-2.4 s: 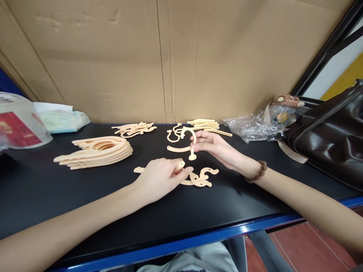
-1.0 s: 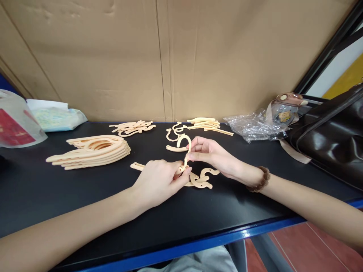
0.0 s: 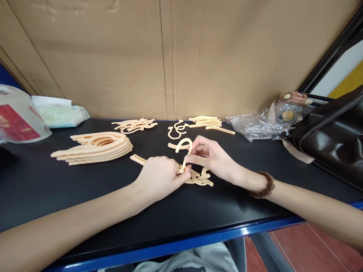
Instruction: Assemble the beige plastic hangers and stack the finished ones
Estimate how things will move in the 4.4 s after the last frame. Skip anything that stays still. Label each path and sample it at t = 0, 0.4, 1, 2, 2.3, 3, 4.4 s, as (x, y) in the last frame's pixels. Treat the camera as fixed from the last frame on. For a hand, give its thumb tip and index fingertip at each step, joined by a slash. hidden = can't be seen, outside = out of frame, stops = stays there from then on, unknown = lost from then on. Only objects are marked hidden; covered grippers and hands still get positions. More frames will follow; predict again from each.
beige plastic hanger hook: (189, 144) (190, 144) (191, 142) (169, 111) (169, 118) (183, 125) (186, 135)
beige plastic hanger arm: (157, 165) (156, 165) (154, 165) (148, 155) (159, 155) (162, 159) (163, 162)
beige plastic hanger arm: (182, 147) (182, 147) (182, 147) (188, 145) (193, 153) (195, 152) (191, 153)
left hand: (188, 167)/(169, 182) (187, 166)/(169, 182) (190, 165)/(170, 178) (173, 138)/(171, 144) (177, 141)/(178, 141) (183, 146)/(186, 146) (183, 157)/(187, 158)
right hand: (181, 160)/(193, 154) (181, 159)/(193, 154) (184, 157)/(194, 152) (194, 146)/(191, 141) (193, 150)/(196, 147) (194, 149)/(196, 155) (194, 149)/(195, 154)

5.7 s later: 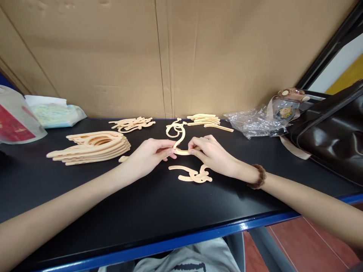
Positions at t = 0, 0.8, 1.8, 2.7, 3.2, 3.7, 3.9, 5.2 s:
beige plastic hanger hook: (183, 131) (202, 101) (235, 102) (229, 105) (224, 105) (222, 104) (220, 106) hidden
beige plastic hanger arm: (149, 154) (178, 138) (201, 131) (199, 137) (197, 141) (195, 143) (194, 145) (190, 151)
beige plastic hanger arm: (189, 153) (216, 123) (247, 143) (242, 142) (240, 140) (235, 141) (234, 143) (248, 137)
beige notched hanger end piece: (191, 173) (191, 173) (194, 175) (163, 138) (169, 148) (167, 151) (167, 152) hidden
left hand: (178, 151)/(183, 152) (174, 143)/(179, 139) (197, 186)/(202, 177) (172, 137)/(166, 143) (179, 148)/(170, 156) (181, 152)/(164, 156) (180, 153)/(165, 157) (178, 156)/(165, 160)
right hand: (191, 148)/(192, 153) (202, 131)/(201, 119) (201, 132)/(195, 130) (199, 138)/(196, 139) (194, 145)/(193, 144) (191, 150)/(188, 145) (191, 151)/(188, 146) (190, 154)/(186, 151)

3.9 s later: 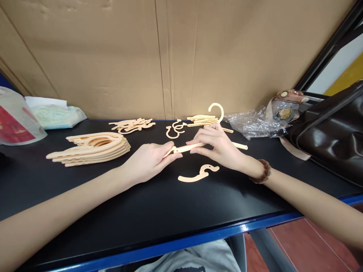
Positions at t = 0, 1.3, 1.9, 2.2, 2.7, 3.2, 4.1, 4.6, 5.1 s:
beige plastic hanger hook: (220, 107) hidden (217, 124) (222, 123) (220, 124) (208, 130) (191, 137) (178, 148) (172, 150)
beige plastic hanger arm: (194, 146) (190, 152) (191, 148) (191, 145) (190, 149) (190, 152) (183, 155) (171, 159) (164, 163)
beige plastic hanger arm: (234, 144) (248, 137) hidden hidden hidden (232, 136) (201, 134) (192, 158) (188, 160)
beige notched hanger end piece: (167, 153) hidden hidden (170, 145) (177, 136) (179, 148) (169, 147) (164, 147) hidden
left hand: (180, 154)/(165, 158) (178, 157)/(164, 161) (178, 153)/(166, 152) (176, 148)/(170, 145) (172, 148)/(177, 138) (181, 156)/(174, 157) (171, 160)/(178, 156) (163, 146)/(170, 146) (161, 151)/(170, 148)
right hand: (191, 152)/(188, 147) (190, 155)/(186, 152) (189, 153)/(191, 150) (190, 150)/(194, 149) (189, 153)/(194, 153) (190, 156)/(193, 153) (197, 148)/(197, 145) (189, 160)/(185, 161) (190, 164)/(188, 153)

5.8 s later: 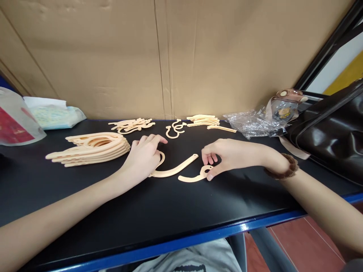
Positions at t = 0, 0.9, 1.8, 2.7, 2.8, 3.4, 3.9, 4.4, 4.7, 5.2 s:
beige plastic hanger hook: (163, 156) (152, 155) (151, 146) (153, 144) (153, 144) (154, 143) (157, 145) (157, 147) (159, 144) (161, 144)
beige plastic hanger arm: hidden (137, 162) (132, 155) (131, 150) (131, 151) (131, 149) (131, 151) (133, 153) stops
beige plastic hanger arm: (177, 169) (173, 174) (169, 164) (169, 163) (169, 163) (171, 166) (171, 169) (174, 172) (180, 160) (180, 160)
beige notched hanger end piece: hidden (152, 150) (145, 139) (137, 135) (137, 136) (136, 134) (138, 136) (142, 139) (140, 140) (136, 141)
beige notched hanger end piece: (201, 175) (215, 158) (202, 156) (196, 159) (195, 159) (192, 165) (193, 170) (194, 171) (202, 155) (206, 154)
left hand: (155, 150)/(166, 144) (183, 174)/(190, 167) (188, 164)/(177, 162) (187, 161)/(175, 160) (187, 162)/(178, 158) (189, 168)/(181, 167) (193, 174)/(183, 168) (190, 159)/(182, 166) (188, 160)/(189, 160) (183, 162)/(188, 161)
right hand: (207, 177)/(209, 167) (202, 156)/(208, 152) (200, 162)/(196, 161) (189, 158)/(197, 170) (189, 157)/(201, 169) (190, 168)/(197, 173) (195, 172)/(198, 170) (186, 182)/(195, 171) (194, 159)/(199, 159) (196, 163)/(195, 159)

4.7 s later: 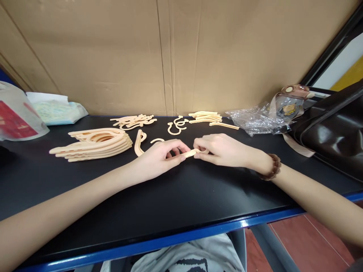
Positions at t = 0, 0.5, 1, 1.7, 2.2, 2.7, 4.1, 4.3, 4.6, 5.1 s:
beige plastic hanger hook: (161, 140) (162, 140) (166, 140) (183, 149) (194, 154) (192, 153) hidden hidden hidden (97, 161)
beige plastic hanger arm: (137, 148) (136, 148) (143, 151) (148, 148) (190, 170) (196, 168) hidden hidden hidden (108, 175)
beige plastic hanger arm: (181, 156) (181, 156) (187, 156) (195, 157) (206, 161) (203, 153) hidden hidden hidden (110, 156)
beige notched hanger end piece: (141, 136) (138, 137) (139, 142) (143, 142) (176, 154) (175, 160) hidden hidden hidden (68, 180)
beige notched hanger end piece: (204, 151) (208, 150) (199, 139) (204, 142) (196, 146) (183, 149) hidden hidden hidden (80, 162)
left hand: (190, 156)/(191, 156) (185, 158)/(190, 157) (186, 161)/(191, 157) (187, 152)/(186, 145) (176, 135)/(182, 136) (189, 169)/(192, 143) unknown
right hand: (196, 156)/(201, 156) (198, 160)/(196, 156) (207, 146)/(204, 153) (197, 150)/(199, 141) (203, 147)/(188, 144) (195, 150)/(186, 144) (199, 146)/(193, 144) stops

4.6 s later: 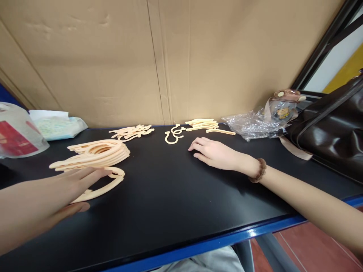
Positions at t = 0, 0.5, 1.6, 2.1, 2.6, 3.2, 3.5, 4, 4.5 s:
beige notched hanger end piece: hidden hidden (155, 122) (140, 116) (143, 109) (190, 166) (193, 152) (188, 161) (182, 165)
beige notched hanger end piece: hidden hidden hidden hidden hidden (169, 137) (173, 160) (181, 168) (175, 172)
right hand: (196, 155)/(190, 153) (196, 156)/(190, 153) (196, 156)/(191, 153) (196, 156)/(191, 153) (196, 156)/(191, 154) (185, 166)/(189, 172) (189, 149)/(192, 152) (189, 158)/(187, 154) (189, 149)/(190, 151)

